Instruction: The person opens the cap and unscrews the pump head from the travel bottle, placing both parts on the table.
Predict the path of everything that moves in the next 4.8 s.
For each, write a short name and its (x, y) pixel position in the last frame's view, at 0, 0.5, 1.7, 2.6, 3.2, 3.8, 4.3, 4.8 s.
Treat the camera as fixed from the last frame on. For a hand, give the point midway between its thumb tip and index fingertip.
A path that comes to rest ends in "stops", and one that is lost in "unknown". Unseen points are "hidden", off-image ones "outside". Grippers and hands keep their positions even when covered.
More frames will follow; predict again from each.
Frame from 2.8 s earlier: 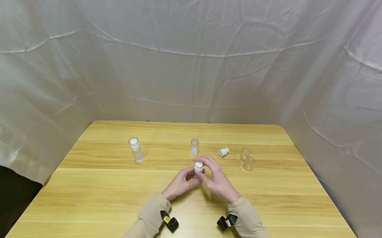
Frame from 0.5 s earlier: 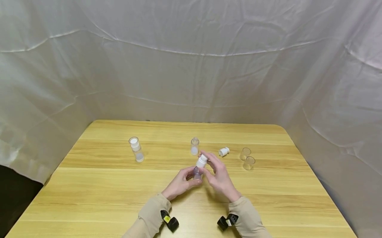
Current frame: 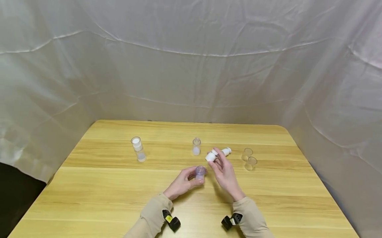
clear travel bottle body: (200, 174) (200, 174) (200, 174) (200, 174) (200, 173) (197, 160) (196, 156) (196, 156)
white pump head: (211, 156) (223, 160) (228, 162) stops
left hand: (206, 174) (206, 175) (206, 175) (207, 175) (206, 174) (201, 162) (199, 156) (199, 156)
right hand: (212, 156) (222, 162) (226, 164) (230, 159) stops

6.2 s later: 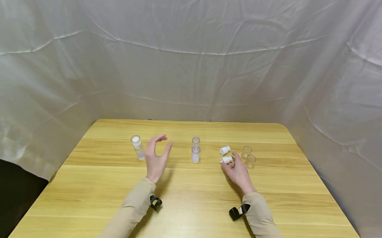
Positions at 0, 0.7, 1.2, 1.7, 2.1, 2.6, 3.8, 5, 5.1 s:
clear travel bottle body: (140, 153) (140, 153) (140, 153) (138, 153) (139, 154) (139, 154) (191, 170) (196, 174) (196, 174)
white pump head: (137, 142) (137, 142) (137, 142) (137, 143) (136, 142) (136, 143) (191, 159) (196, 166) (196, 166)
clear plastic cap: (136, 140) (136, 140) (136, 140) (136, 141) (136, 140) (136, 141) (191, 157) (196, 164) (196, 164)
left hand: (170, 140) (139, 135) (140, 143) (143, 147) (144, 148) (145, 148) (198, 167) (201, 173) (202, 172)

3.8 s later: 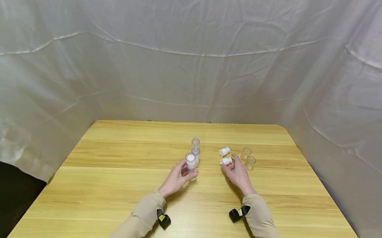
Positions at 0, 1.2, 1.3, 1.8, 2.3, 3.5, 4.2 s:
white pump head: (191, 161) (196, 167) stops
clear plastic cap: (190, 159) (196, 165) (196, 165) (196, 165) (196, 165) (195, 165) (200, 159)
left hand: (197, 168) (201, 174) stops
right hand: (229, 158) (227, 159) (226, 159) (216, 157) (204, 158) (194, 166) (199, 161)

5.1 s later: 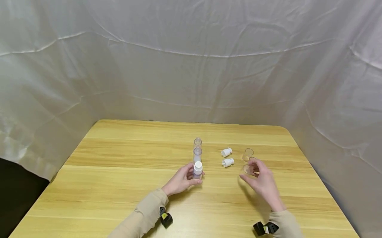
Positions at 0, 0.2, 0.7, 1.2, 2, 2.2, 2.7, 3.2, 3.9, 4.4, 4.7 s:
clear plastic cap: (248, 170) (254, 174) stops
right hand: (245, 171) (251, 175) (255, 177) (255, 175) (244, 185) (237, 181) (221, 168) (204, 166) (196, 168) stops

